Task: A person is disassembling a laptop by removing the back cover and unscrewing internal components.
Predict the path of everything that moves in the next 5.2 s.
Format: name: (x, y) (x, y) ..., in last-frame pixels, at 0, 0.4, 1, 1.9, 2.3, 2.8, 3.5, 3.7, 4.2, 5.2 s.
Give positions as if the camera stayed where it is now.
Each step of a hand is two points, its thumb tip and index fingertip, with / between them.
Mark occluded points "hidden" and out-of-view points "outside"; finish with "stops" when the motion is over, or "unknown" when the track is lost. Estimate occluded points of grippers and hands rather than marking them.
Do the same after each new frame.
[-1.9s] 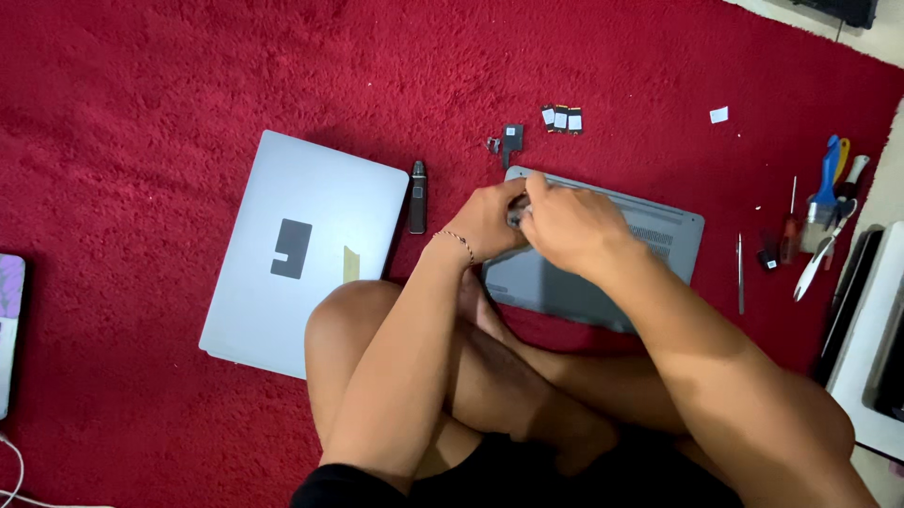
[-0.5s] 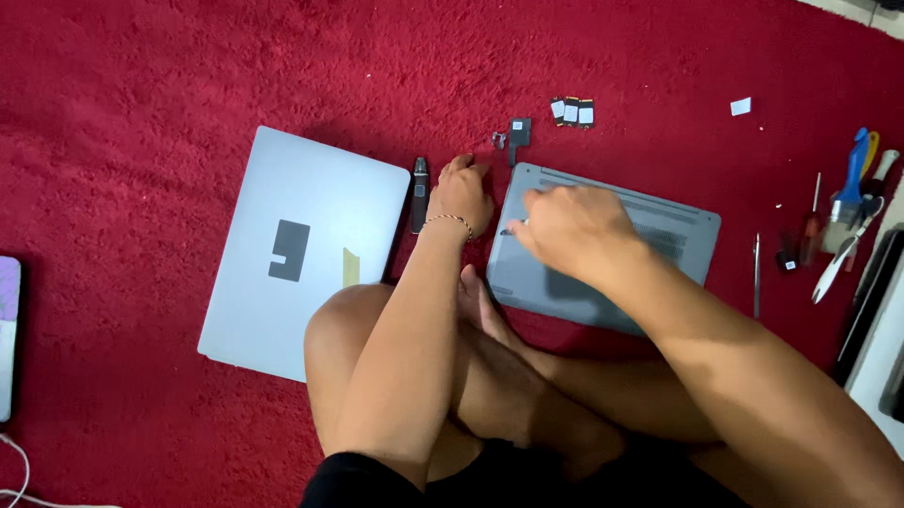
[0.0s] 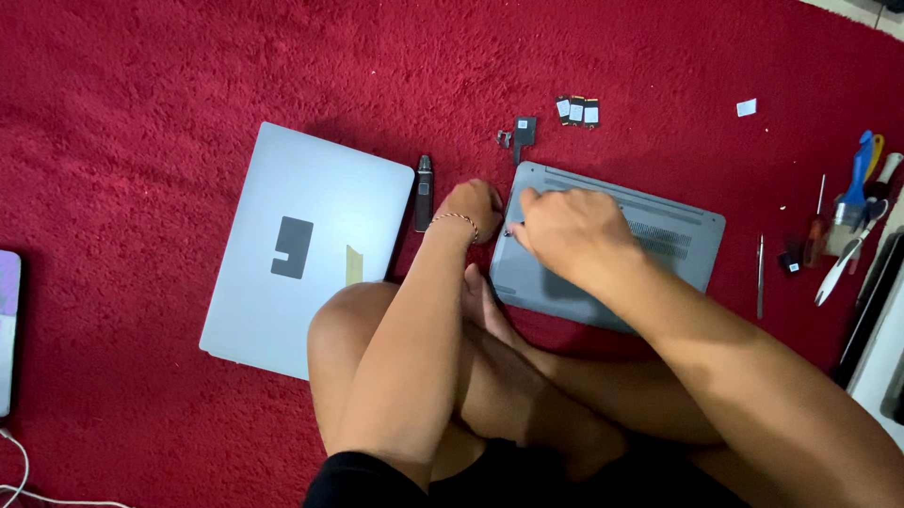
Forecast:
black and white precision screwdriver: (514, 229) (516, 230) (530, 140) (624, 181) (644, 210) (659, 228) (614, 293) (595, 314) (574, 310) (553, 303)
left hand: (501, 216)/(491, 208) (495, 226)/(490, 229) (481, 194)/(469, 203) (553, 144)/(563, 121) (576, 168)/(590, 153) (587, 198)/(604, 183) (507, 222)/(496, 227) (494, 281)/(484, 267) (526, 269)/(506, 277) (519, 281)/(504, 284)
right hand: (523, 224)/(541, 215) (520, 233)/(534, 221) (528, 145)/(542, 134) (638, 192)/(655, 191) (664, 226)/(682, 222) (679, 240)/(695, 235) (632, 302)/(648, 291) (606, 324)/(618, 311) (575, 320)/(587, 309) (550, 319)/(561, 302)

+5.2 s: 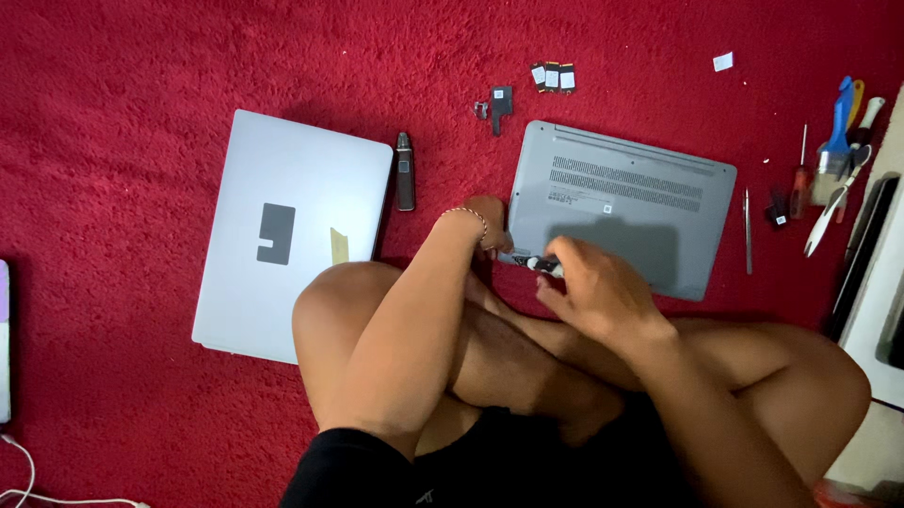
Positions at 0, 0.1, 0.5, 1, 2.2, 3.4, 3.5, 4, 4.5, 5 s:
black and white precision screwdriver: (541, 264) (537, 263) (534, 261) (532, 252) (529, 263) (516, 41) (524, 43) (621, 167) (646, 193) (656, 203)
left hand: (508, 249)/(494, 254) (496, 238)/(489, 235) (519, 285)/(531, 223) (540, 269)/(562, 212) (500, 243)/(497, 240) (517, 211)/(501, 208) (522, 191)/(498, 186) (544, 122)/(561, 112) (574, 156)/(575, 137) (579, 173)/(578, 155)
right hand: (539, 280)/(550, 262) (538, 278)/(556, 263) (530, 269)/(546, 237) (539, 258)/(555, 242) (532, 279)/(546, 248) (516, 46)/(530, 34) (526, 41)/(542, 33) (639, 176)/(649, 177) (662, 202)/(676, 201) (671, 210)/(688, 205)

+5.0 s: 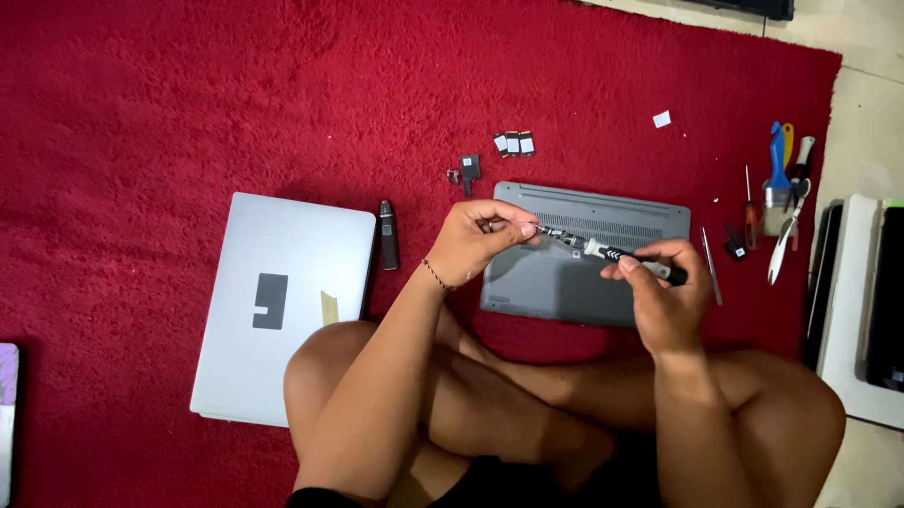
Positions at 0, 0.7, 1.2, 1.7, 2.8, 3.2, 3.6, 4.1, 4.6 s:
black and white precision screwdriver: (610, 253) (616, 331) (586, 330) (572, 328) (570, 317) stops
left hand: (537, 233)/(535, 217) (529, 309)/(533, 297) (516, 318)/(519, 309) (519, 318)/(523, 301) (519, 308)/(526, 282) (508, 292)/(517, 264) (506, 291)/(510, 251) (508, 299)/(515, 239) (506, 303)/(513, 241)
right hand: (624, 258)/(639, 253) (615, 341)/(633, 328) (582, 333)/(598, 324) (566, 342)/(580, 320) (563, 328)/(585, 307) (561, 328)/(590, 320) (561, 318)/(587, 317) (565, 316)/(591, 317) (564, 313)/(593, 313)

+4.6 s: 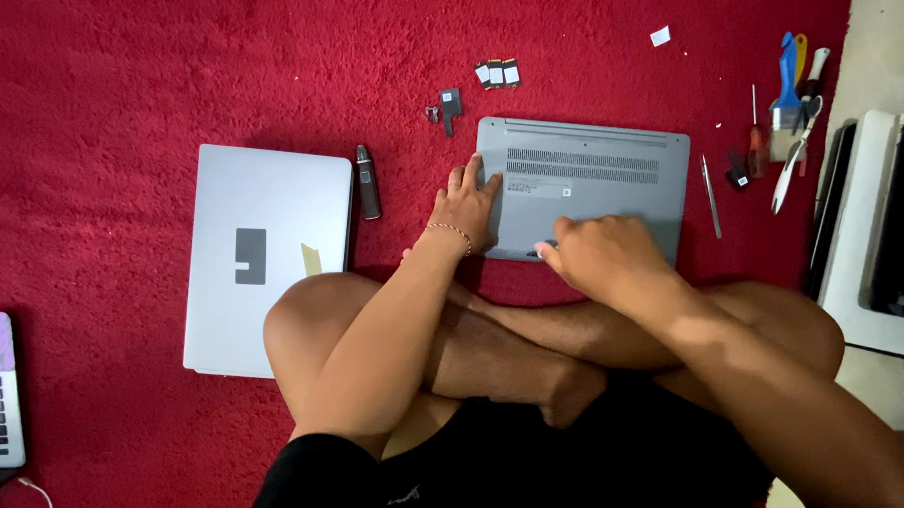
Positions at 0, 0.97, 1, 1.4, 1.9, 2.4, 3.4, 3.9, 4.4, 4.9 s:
black and white precision screwdriver: (544, 250) (542, 249) (542, 249) (542, 250) (540, 253) (554, 242) (448, 40) (590, 176) (607, 199) (632, 205)
left hand: (491, 244)/(496, 178) (493, 239)/(491, 173) (494, 240)/(491, 173) (497, 236)/(491, 171) (498, 236)/(488, 172) (495, 226)/(482, 170) (481, 146)/(480, 140) (503, 130)/(523, 121) (524, 159)/(539, 153) (531, 165)/(550, 147)
right hand: (545, 244)/(576, 244) (537, 250)/(569, 240) (537, 251)/(568, 241) (546, 257)/(567, 240) (550, 260)/(555, 245) (558, 246)/(573, 238) (455, 41)/(458, 26) (601, 188)/(614, 178) (617, 209)/(631, 202) (652, 215)/(663, 206)

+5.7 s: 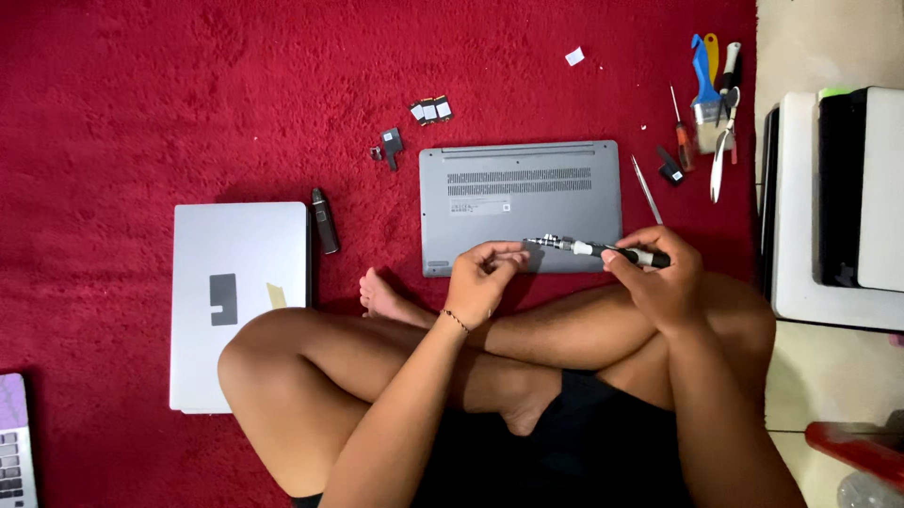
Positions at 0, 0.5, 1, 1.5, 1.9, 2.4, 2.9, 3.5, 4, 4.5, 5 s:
black and white precision screwdriver: (596, 250) (593, 255) (618, 255) (611, 268) (605, 266) (597, 263) (579, 258) (596, 258) (584, 265) (586, 265) (580, 260)
left hand: (519, 260)/(523, 247) (517, 255)/(522, 249) (520, 261)/(526, 243) (533, 304)/(543, 273) (533, 305)/(543, 273) (543, 304)/(546, 269) (600, 269)/(593, 226) (595, 266)/(598, 219) (375, 142)/(378, 126) (331, 132)/(333, 127) (328, 134)/(331, 131)
right hand: (604, 256)/(614, 243) (601, 260)/(611, 246) (630, 264)/(641, 247) (618, 274)/(623, 259) (609, 272)/(617, 259) (593, 264)/(624, 261) (584, 254)/(607, 245) (586, 257)/(606, 251) (584, 265)/(616, 268) (581, 269)/(610, 264) (578, 268)/(599, 252)

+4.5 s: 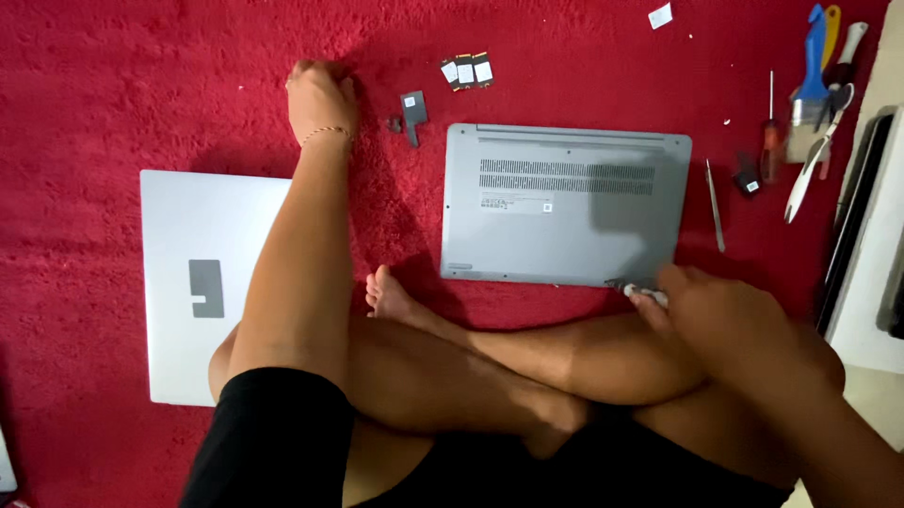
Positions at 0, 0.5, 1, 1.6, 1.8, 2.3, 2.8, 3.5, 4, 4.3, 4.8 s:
black and white precision screwdriver: (643, 294) (638, 289) (636, 286) (720, 285) (801, 330) (861, 392) (858, 366) (732, 302) (719, 304) (723, 307) (701, 283)
left hand: (341, 81)/(344, 74) (337, 83)/(341, 79) (334, 76)/(328, 77) (462, 100)/(472, 82) (671, 249)/(682, 238) (718, 345)/(732, 331) (690, 291)/(694, 262) (646, 292)/(651, 289) (636, 294)/(647, 287) (642, 306)/(667, 261) (705, 300)/(738, 241)
right hand: (638, 301)/(671, 295) (636, 300)/(661, 281) (637, 294)/(651, 289) (726, 297)/(749, 287) (818, 348)/(854, 353) (873, 404)/outside (850, 378)/(887, 372) (727, 305)/(755, 301) (713, 314)/(733, 300) (718, 313)/(747, 304) (710, 283)/(736, 286)

